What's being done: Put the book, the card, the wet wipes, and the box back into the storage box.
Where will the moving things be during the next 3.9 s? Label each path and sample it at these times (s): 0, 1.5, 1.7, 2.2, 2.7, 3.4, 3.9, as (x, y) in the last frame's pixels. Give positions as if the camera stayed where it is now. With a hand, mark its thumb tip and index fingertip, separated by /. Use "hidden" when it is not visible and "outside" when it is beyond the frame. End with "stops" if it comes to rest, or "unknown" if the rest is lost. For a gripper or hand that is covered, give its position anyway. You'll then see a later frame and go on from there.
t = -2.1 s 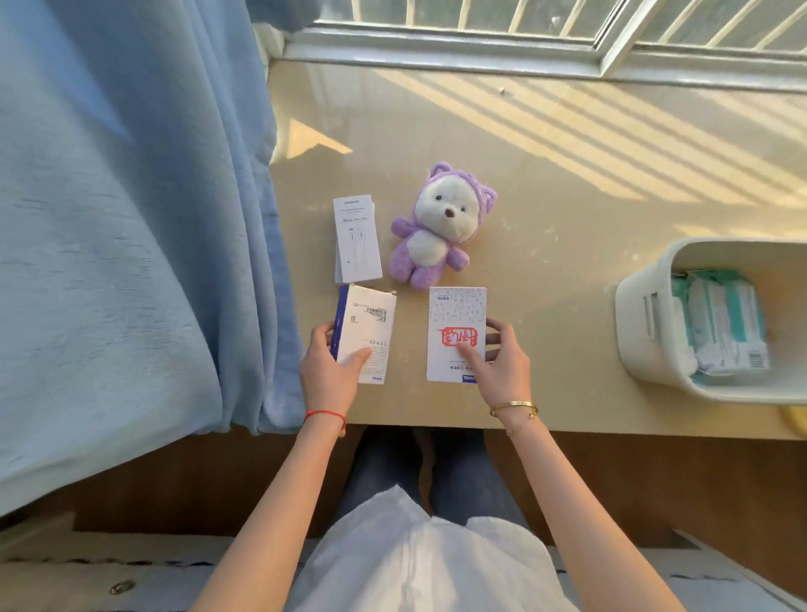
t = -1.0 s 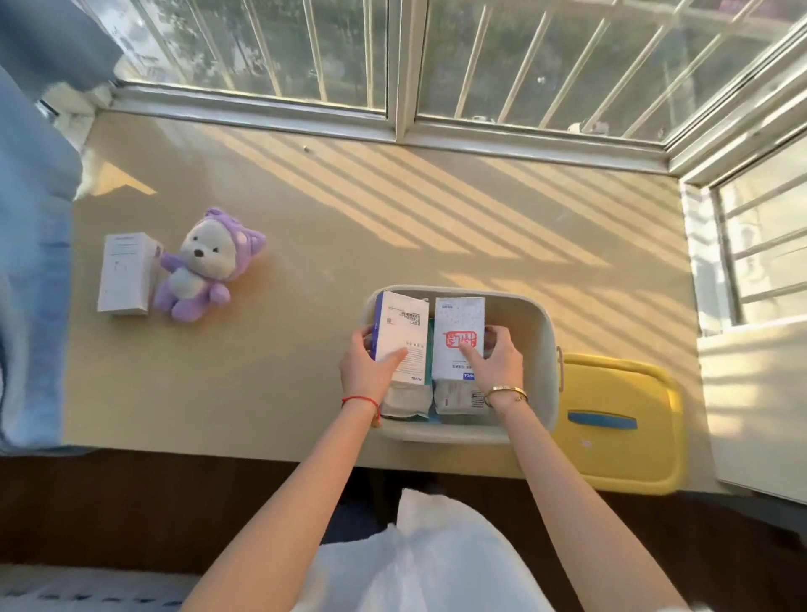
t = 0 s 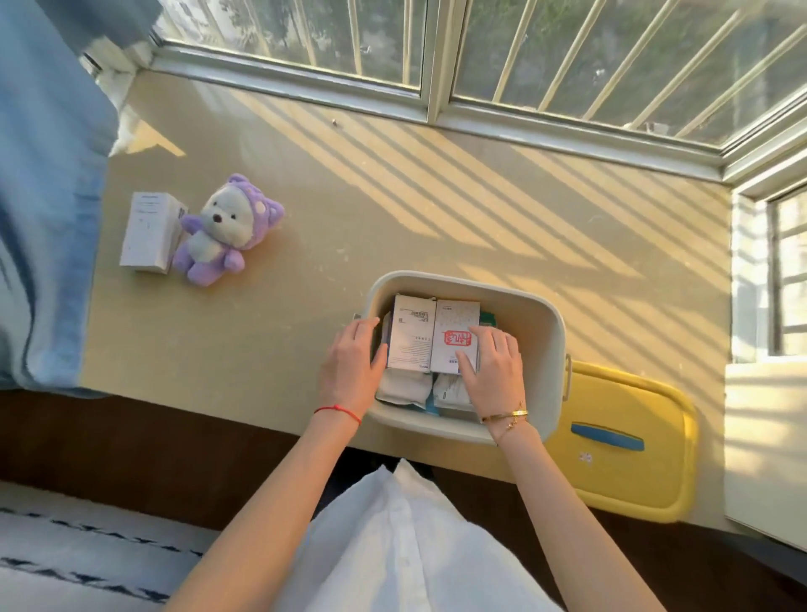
slim white product box: (148, 230) (148, 230) (148, 230) (154, 219) (180, 248) (347, 313) (527, 355)
slim white product box: hidden hidden hidden (146, 229) (123, 233) (220, 274) (433, 347)
left hand: (383, 344)/(377, 321) (37, 245)/(41, 228) (77, 240)/(81, 227) (140, 247)/(130, 240) (115, 260)/(97, 233) (213, 317)/(191, 272) (433, 383)/(406, 341)
right hand: (460, 352)/(471, 332) (99, 224)/(140, 214) (117, 231)/(157, 222) (139, 231)/(166, 210) (159, 260)/(193, 241) (328, 333)/(368, 312) (518, 371)/(551, 357)

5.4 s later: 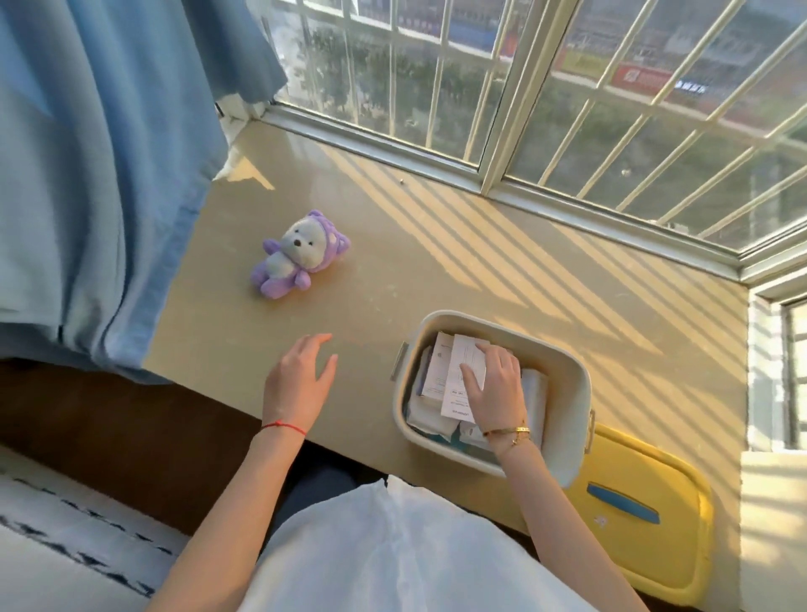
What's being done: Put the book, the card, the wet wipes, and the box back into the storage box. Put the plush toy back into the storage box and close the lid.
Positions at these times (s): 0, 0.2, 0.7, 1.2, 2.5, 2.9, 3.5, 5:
purple and white plush bear: (298, 255) (298, 255) (298, 255) (292, 246) (357, 324) (503, 389) (526, 404) (566, 420)
left hand: (332, 358)/(328, 338) (262, 332)/(260, 313) (174, 264)/(175, 250) (186, 264)/(189, 253) (222, 291)/(230, 277) (365, 350)/(371, 335) (472, 424)/(475, 405) (579, 504)/(550, 471)
right hand: (465, 367)/(477, 349) (409, 336)/(422, 320) (279, 260)/(319, 259) (278, 243)/(324, 239) (350, 323)/(406, 308) (499, 385)/(545, 362) (528, 411)/(559, 390) (705, 549)/(715, 543)

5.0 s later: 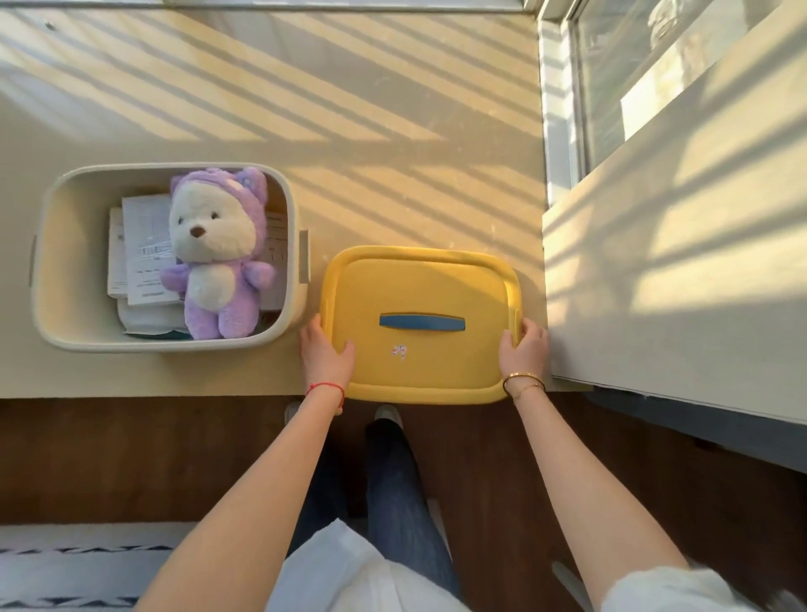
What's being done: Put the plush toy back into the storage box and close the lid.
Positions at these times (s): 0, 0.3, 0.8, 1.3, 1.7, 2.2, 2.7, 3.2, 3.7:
yellow lid with blue handle: (422, 323) (441, 326) (310, 298) (140, 242) (136, 247) (159, 244) (170, 252) (159, 248) (160, 249)
left hand: (350, 338)/(317, 316) (350, 344)/(315, 315) (172, 323)/(119, 293) outside (6, 269)/outside (23, 254)/(15, 245) (39, 267)/(36, 254) (25, 265)/(23, 253) (32, 281)/(13, 240)
right hand: (507, 330)/(523, 320) (541, 338)/(557, 325) (458, 295)/(478, 277) (271, 241)/(305, 223) (259, 242)/(282, 230) (284, 241)/(297, 241) (283, 241)/(309, 241) (281, 241)/(296, 245) (277, 242)/(291, 244)

